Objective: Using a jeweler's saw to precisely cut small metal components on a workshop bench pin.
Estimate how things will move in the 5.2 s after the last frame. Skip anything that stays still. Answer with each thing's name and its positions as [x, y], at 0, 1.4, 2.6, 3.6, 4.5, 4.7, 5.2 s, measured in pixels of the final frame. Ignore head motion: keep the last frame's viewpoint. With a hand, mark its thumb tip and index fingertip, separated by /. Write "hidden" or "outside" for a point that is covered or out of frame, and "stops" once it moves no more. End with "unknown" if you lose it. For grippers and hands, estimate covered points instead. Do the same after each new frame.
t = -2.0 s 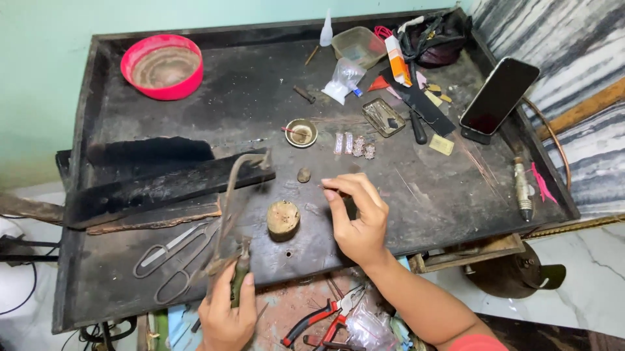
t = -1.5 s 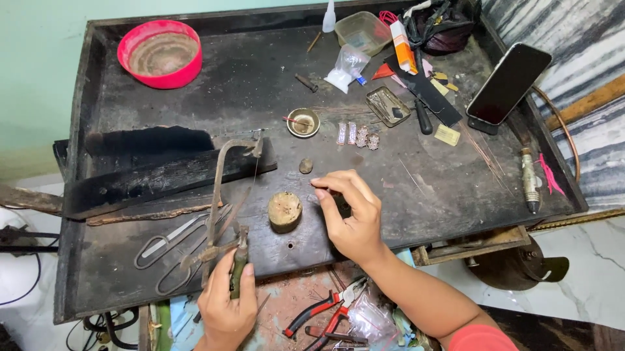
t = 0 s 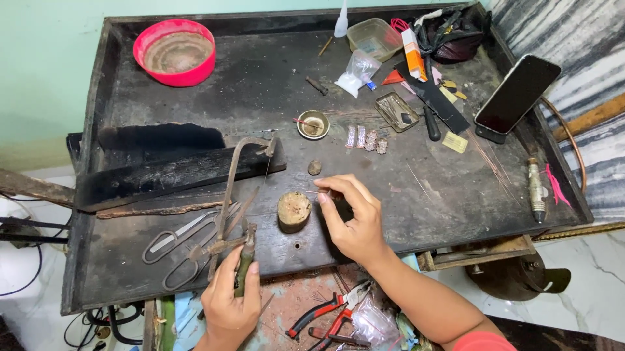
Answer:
jeweler's saw: [240, 214] [239, 213] [240, 212] [240, 212] [242, 214] [241, 213] [256, 222]
small metal jewelry piece: [317, 188] [315, 193] [309, 196] stops
right hand: [322, 193]/[318, 185] [318, 197]/[312, 188] [315, 199]/[309, 190] [314, 200]/[309, 191] [312, 202]/[307, 193] stops

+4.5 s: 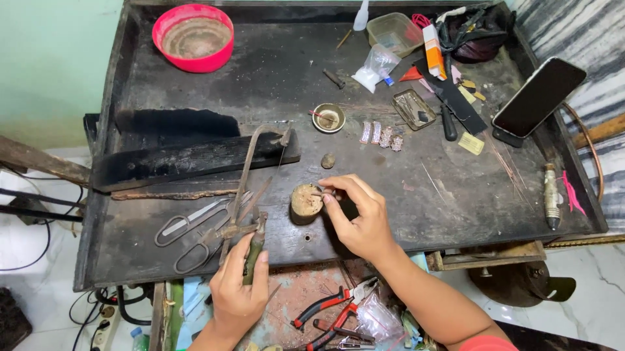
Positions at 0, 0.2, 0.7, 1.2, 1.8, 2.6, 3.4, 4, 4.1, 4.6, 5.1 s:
jeweler's saw: [254, 203] [253, 202] [269, 212] [293, 231] [310, 232] [311, 227] [308, 238] [315, 219] [316, 218] [315, 218] [309, 238]
small metal jewelry piece: [321, 189] [322, 192] [320, 192] [319, 189] [321, 187] [318, 186] [322, 190] [321, 199] stops
left hand: [263, 257]/[251, 237] [263, 257]/[252, 237] [268, 268]/[257, 243] [278, 299]/[278, 269] [291, 297]/[295, 257] [295, 295]/[296, 255] [290, 315]/[294, 269] [290, 287]/[291, 250] [292, 284]/[293, 248] [295, 283]/[297, 246] [288, 308]/[292, 267]
right hand: [327, 195]/[322, 186] [326, 195]/[321, 187] [327, 191]/[321, 190] [326, 188]/[320, 189] [331, 189]/[323, 190] [328, 189]/[323, 191] [330, 193]/[325, 191] [329, 201]/[329, 200] [325, 205]/[330, 201] [325, 203]/[326, 204] [324, 203]/[324, 207]

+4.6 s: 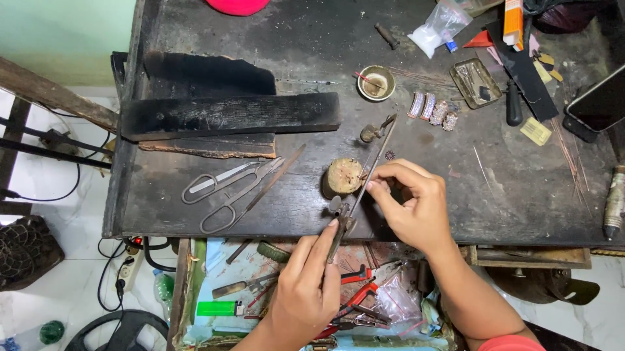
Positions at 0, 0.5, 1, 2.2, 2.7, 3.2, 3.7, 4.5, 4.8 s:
jeweler's saw: [356, 195] [346, 216] [347, 203] [352, 196] [345, 217] [355, 188] [354, 191] [352, 203] [349, 204]
left hand: [327, 260]/[334, 223] [318, 284]/[326, 244] [322, 280]/[327, 245] [334, 263]/[331, 226] [322, 286]/[328, 251] [338, 250]/[338, 217] [337, 258]/[335, 220] [331, 270]/[331, 233] [325, 270]/[330, 232]

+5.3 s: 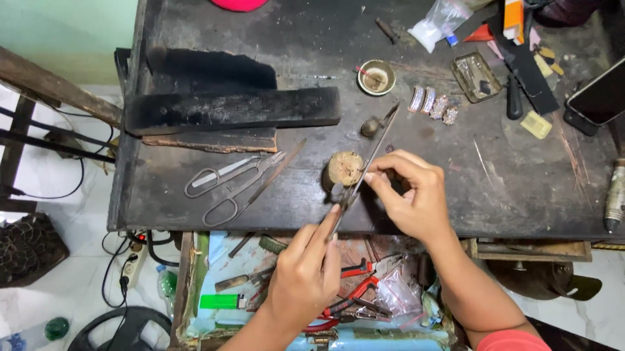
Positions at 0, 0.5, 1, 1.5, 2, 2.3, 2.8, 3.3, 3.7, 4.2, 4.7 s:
jeweler's saw: [356, 182] [341, 203] [341, 205] [336, 208] [337, 209] [339, 204] [335, 206] [312, 213] stops
small metal jewelry piece: [364, 173] [362, 171] [362, 172] [368, 168] [371, 167] [360, 176] [355, 177] [397, 175] [394, 190] [386, 193] [388, 188]
left hand: [332, 242]/[337, 209] [321, 263]/[323, 232] [321, 268]/[324, 233] [316, 271]/[317, 242] [318, 269]/[318, 242] [320, 267]/[321, 241] [318, 265]/[321, 246] [311, 274]/[303, 255] stops
right hand: [367, 171]/[368, 175] [367, 172]/[368, 174] [367, 173]/[368, 175] [378, 168]/[376, 170] [384, 169]/[381, 171] [371, 179]/[361, 174] [363, 178]/[357, 179] [405, 172]/[399, 177] [405, 188]/[396, 188] [395, 190]/[387, 192] [397, 188]/[389, 189]

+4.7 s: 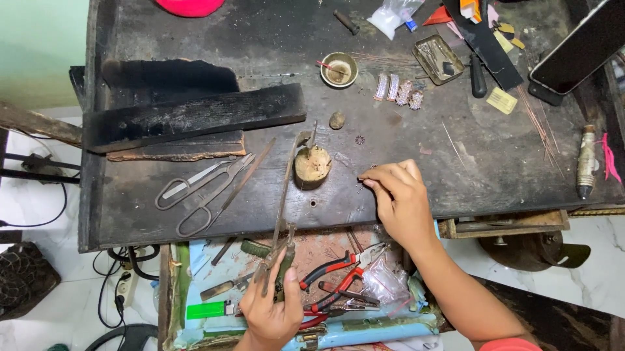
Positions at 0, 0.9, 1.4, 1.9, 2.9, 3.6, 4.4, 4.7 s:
jeweler's saw: [287, 210] [291, 210] [293, 210] [293, 211] [290, 207] [324, 207] [318, 199] [319, 201]
small metal jewelry piece: [360, 179] [364, 182] [366, 179] [362, 175] [371, 172] [327, 157] stops
left hand: [293, 275]/[282, 255] [293, 274]/[287, 256] [293, 272]/[290, 254] [293, 271]/[291, 255] [290, 272]/[287, 252] [298, 276]/[302, 245] [300, 279]/[303, 237] [297, 280]/[303, 239]
right hand: [369, 178]/[361, 180] [374, 179]/[368, 181] [378, 177]/[370, 179] [375, 177]/[365, 177] [379, 173]/[372, 172] [339, 157]/[334, 158] stops

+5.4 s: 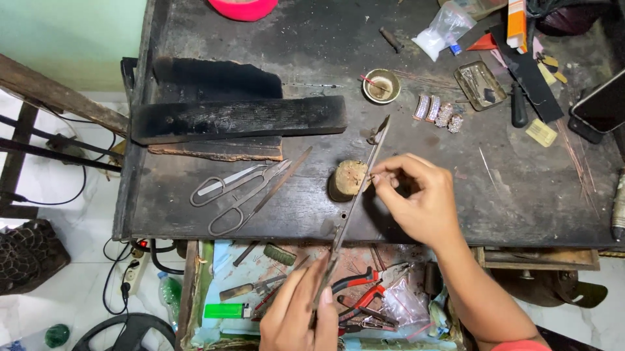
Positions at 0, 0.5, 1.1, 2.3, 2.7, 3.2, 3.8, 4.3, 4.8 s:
jeweler's saw: [347, 214] [357, 199] [362, 195] [352, 221] [350, 220] [359, 206] [364, 195] [352, 221] [363, 204]
left hand: [321, 287]/[329, 257] [335, 263]/[337, 231] [333, 264]/[341, 228] [324, 291]/[332, 254] [325, 291]/[332, 258] [333, 274]/[337, 238] [334, 262]/[341, 229] [324, 288]/[332, 252] [344, 268]/[342, 233]

